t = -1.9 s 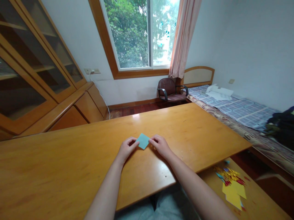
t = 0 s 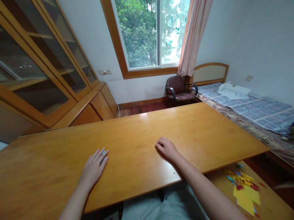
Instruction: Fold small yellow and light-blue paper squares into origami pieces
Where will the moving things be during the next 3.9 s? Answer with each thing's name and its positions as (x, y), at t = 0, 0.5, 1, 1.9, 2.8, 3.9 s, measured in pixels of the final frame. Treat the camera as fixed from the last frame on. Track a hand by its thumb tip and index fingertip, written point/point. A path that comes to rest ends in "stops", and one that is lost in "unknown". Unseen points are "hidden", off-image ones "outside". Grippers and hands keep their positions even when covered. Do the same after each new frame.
light-blue paper square: (103, 153) (103, 156) (103, 156) (103, 156) (99, 158) (98, 152)
left hand: (106, 158)/(107, 151) (106, 159)/(107, 152) (105, 159)/(106, 152) (106, 160)/(107, 152) (101, 169)/(101, 161) (102, 163)/(102, 156)
right hand: (157, 145)/(157, 148) (166, 161)/(165, 166) (165, 159)/(164, 162) stops

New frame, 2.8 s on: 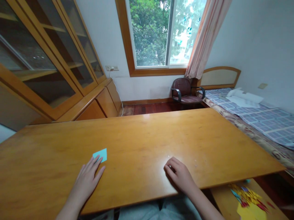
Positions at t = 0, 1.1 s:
light-blue paper square: (100, 156) (100, 149)
left hand: (102, 168)/(102, 159) (103, 161)/(103, 154)

